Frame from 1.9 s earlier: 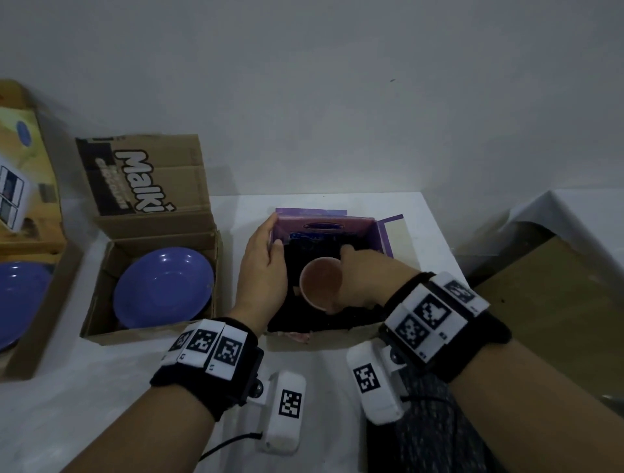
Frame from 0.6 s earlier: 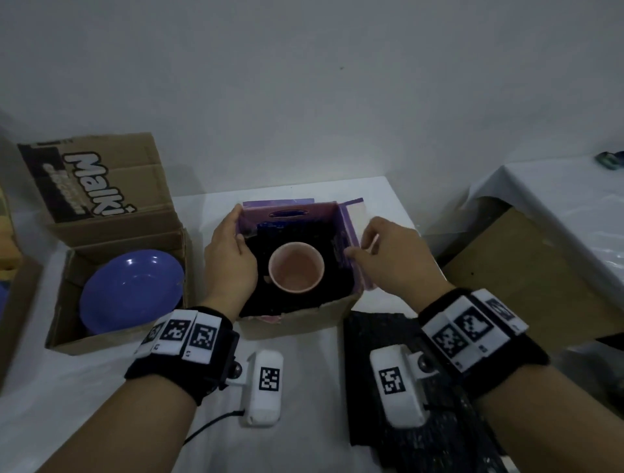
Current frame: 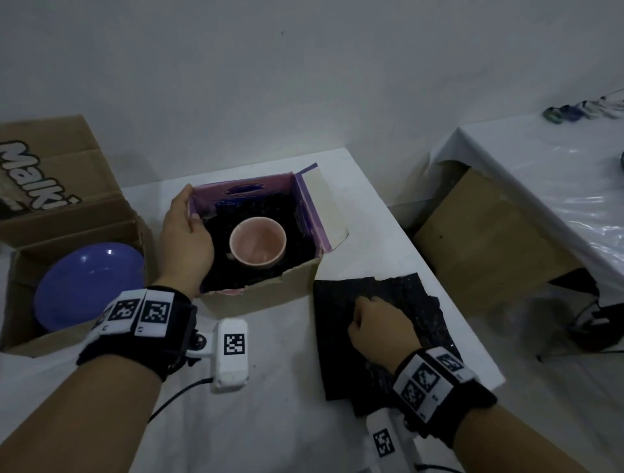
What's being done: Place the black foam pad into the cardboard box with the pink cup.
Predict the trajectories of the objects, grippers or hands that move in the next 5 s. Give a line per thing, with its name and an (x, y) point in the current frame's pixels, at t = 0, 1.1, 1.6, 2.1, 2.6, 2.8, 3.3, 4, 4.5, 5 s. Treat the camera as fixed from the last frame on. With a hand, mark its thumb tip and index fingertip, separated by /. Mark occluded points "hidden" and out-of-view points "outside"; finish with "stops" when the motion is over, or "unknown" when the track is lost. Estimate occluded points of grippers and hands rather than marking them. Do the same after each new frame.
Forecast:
black foam pad: (375, 336) (264, 163) (238, 228) (240, 234) (257, 234) (257, 234) (258, 237) (257, 241) (252, 239) (262, 239)
left hand: (191, 213)/(188, 184) (186, 206)/(190, 185) (185, 207)/(190, 184) (201, 208)/(182, 180) (304, 246)/(268, 204) (303, 249)/(266, 203) (296, 264)/(265, 206) (238, 274)/(256, 204) (278, 262)/(290, 220) (228, 212)/(222, 185)
right hand: (349, 321)/(357, 313) (282, 220)/(260, 188) (222, 238)/(218, 198) (225, 236)/(226, 188) (305, 231)/(315, 189) (304, 231)/(309, 191) (297, 221)/(306, 193) (297, 217)/(305, 193) (296, 216)/(307, 193) (345, 260)/(363, 278)

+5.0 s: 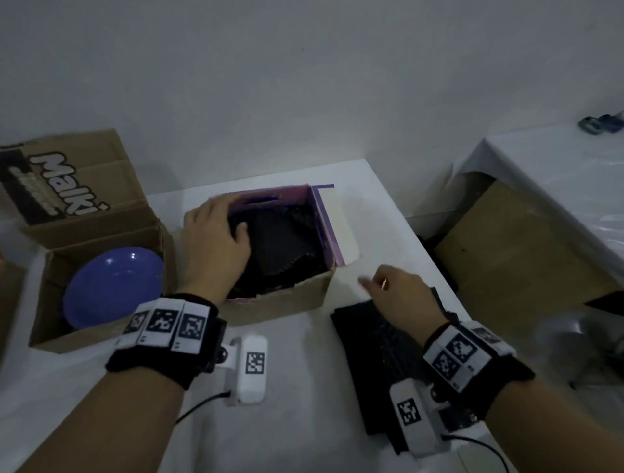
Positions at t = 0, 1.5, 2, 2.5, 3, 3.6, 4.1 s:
black foam pad: (392, 361) (271, 247) (265, 248) (269, 251) (271, 251) (273, 253) (267, 256)
left hand: (243, 222)/(239, 195) (206, 226)/(203, 201) (213, 238)/(236, 223) (217, 239)/(224, 214) (220, 236)/(221, 209) (205, 224)/(204, 196) (204, 226)/(204, 196)
right hand: (358, 273)/(376, 292) (228, 278)/(240, 206) (247, 231)/(249, 197) (255, 235)/(280, 211) (246, 277)/(254, 222) (236, 279)/(235, 236) (271, 286)/(239, 227)

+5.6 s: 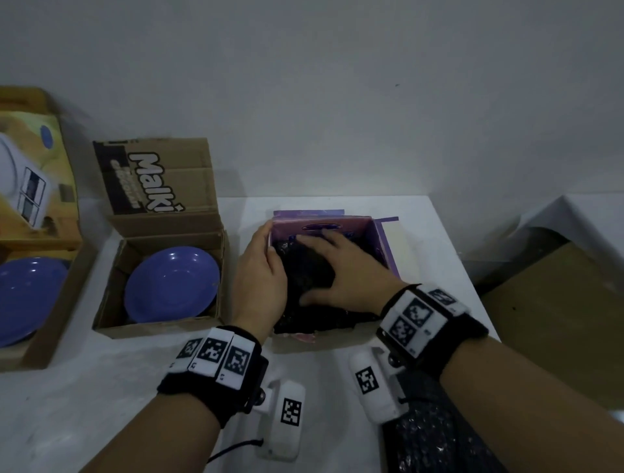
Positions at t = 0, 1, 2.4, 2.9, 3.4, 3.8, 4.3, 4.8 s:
black foam pad: (434, 429) (478, 437) (329, 266) (326, 278) (325, 279) (322, 281) (324, 279) (334, 284)
left hand: (271, 245)/(276, 217) (271, 251)/(270, 219) (272, 245)/(270, 217) (277, 259)/(288, 235) (280, 258)/(286, 243) (284, 242)/(291, 230) (273, 239)/(273, 216) (303, 246)/(283, 213)
right hand: (301, 298)/(299, 235) (391, 374)/(408, 365) (290, 327)/(290, 248) (333, 287)/(311, 223) (359, 311)/(332, 235) (338, 303)/(314, 233) (291, 315)/(281, 255) (338, 253)/(336, 193)

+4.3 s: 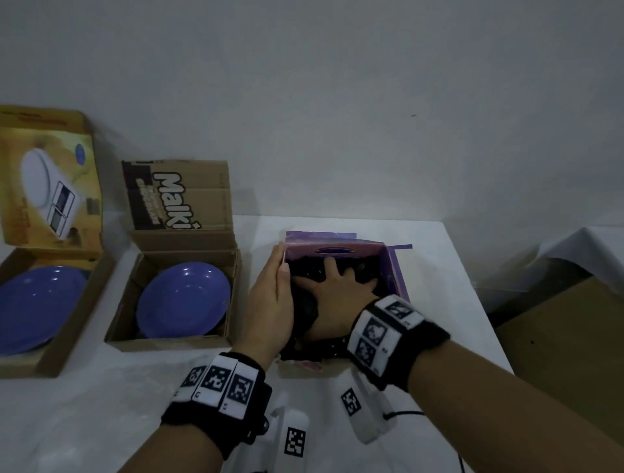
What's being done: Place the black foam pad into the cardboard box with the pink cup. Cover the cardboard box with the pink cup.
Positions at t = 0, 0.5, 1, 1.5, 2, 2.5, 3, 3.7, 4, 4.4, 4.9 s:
cardboard box with purple printed lining: (338, 304) (338, 304) (338, 304) (338, 304) (338, 304) (338, 304) (338, 304) (337, 305) (338, 307) (344, 319) (341, 320)
black foam pad: (333, 305) (344, 311) (338, 301) (341, 301) (345, 302) (348, 306) (328, 360) stops
left hand: (285, 262)/(287, 239) (315, 272)/(297, 237) (389, 326)/(363, 268) (389, 328)/(372, 270) (388, 332)/(375, 271) (383, 333)/(346, 259) (251, 242)/(257, 251) (285, 266)/(297, 243) (286, 269)/(295, 236) (291, 254)/(285, 253) (300, 282)/(296, 292)
right hand: (299, 340)/(292, 277) (349, 281)/(350, 220) (393, 282)/(406, 261) (393, 281)/(404, 262) (393, 280)/(403, 262) (392, 281)/(402, 262) (413, 249)/(395, 264) (390, 277)/(391, 276) (388, 276)/(388, 275) (425, 272)/(406, 307) (394, 336)/(397, 344)

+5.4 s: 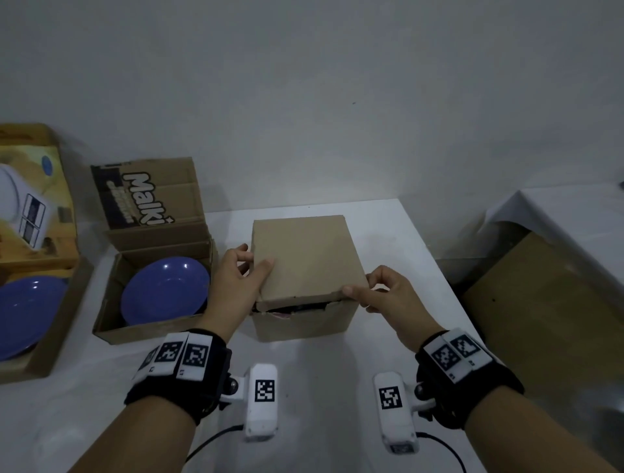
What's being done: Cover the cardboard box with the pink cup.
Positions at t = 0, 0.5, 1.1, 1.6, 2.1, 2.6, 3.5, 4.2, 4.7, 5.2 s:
black foam pad: (302, 308) (302, 308) (302, 308) (302, 308) (302, 308) (297, 273) (300, 254) stops
left hand: (268, 257)/(259, 258) (269, 259)/(248, 243) (279, 266)/(257, 236) (276, 258)/(256, 231) (282, 242)/(263, 216) (262, 234)/(263, 207) (295, 255)/(261, 207) (300, 282)/(262, 211) (299, 280)/(263, 212) (279, 249)/(248, 203)
right hand: (345, 289)/(371, 292) (339, 292)/(353, 294) (325, 318)/(311, 306) (330, 338)/(321, 334) (327, 352)/(312, 335) (324, 306)/(306, 288) (367, 279)/(353, 267) (321, 313)/(319, 315) (332, 351)/(321, 342) (314, 314)/(293, 312)

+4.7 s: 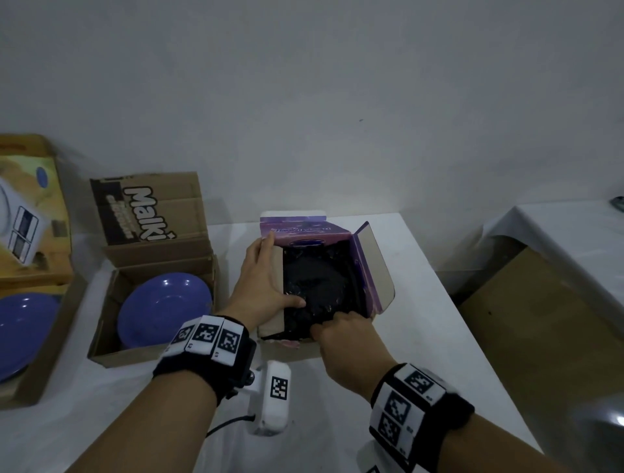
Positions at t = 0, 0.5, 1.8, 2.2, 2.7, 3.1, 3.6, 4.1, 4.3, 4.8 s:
left hand: (307, 300)/(270, 229) (286, 268)/(253, 219) (267, 210)/(276, 211) (260, 208)/(269, 199) (257, 247)/(276, 235) (293, 265)/(286, 234) (298, 263)/(299, 233) (288, 352)/(314, 277) (284, 342)/(303, 264) (296, 339)/(306, 293)
right hand: (342, 375)/(330, 367) (323, 337)/(301, 334) (374, 295)/(362, 288) (348, 310)/(343, 305) (343, 321)/(340, 331) (360, 315)/(353, 290) (322, 338)/(329, 285) (330, 353)/(325, 352) (332, 353)/(334, 355) (334, 349)/(339, 346)

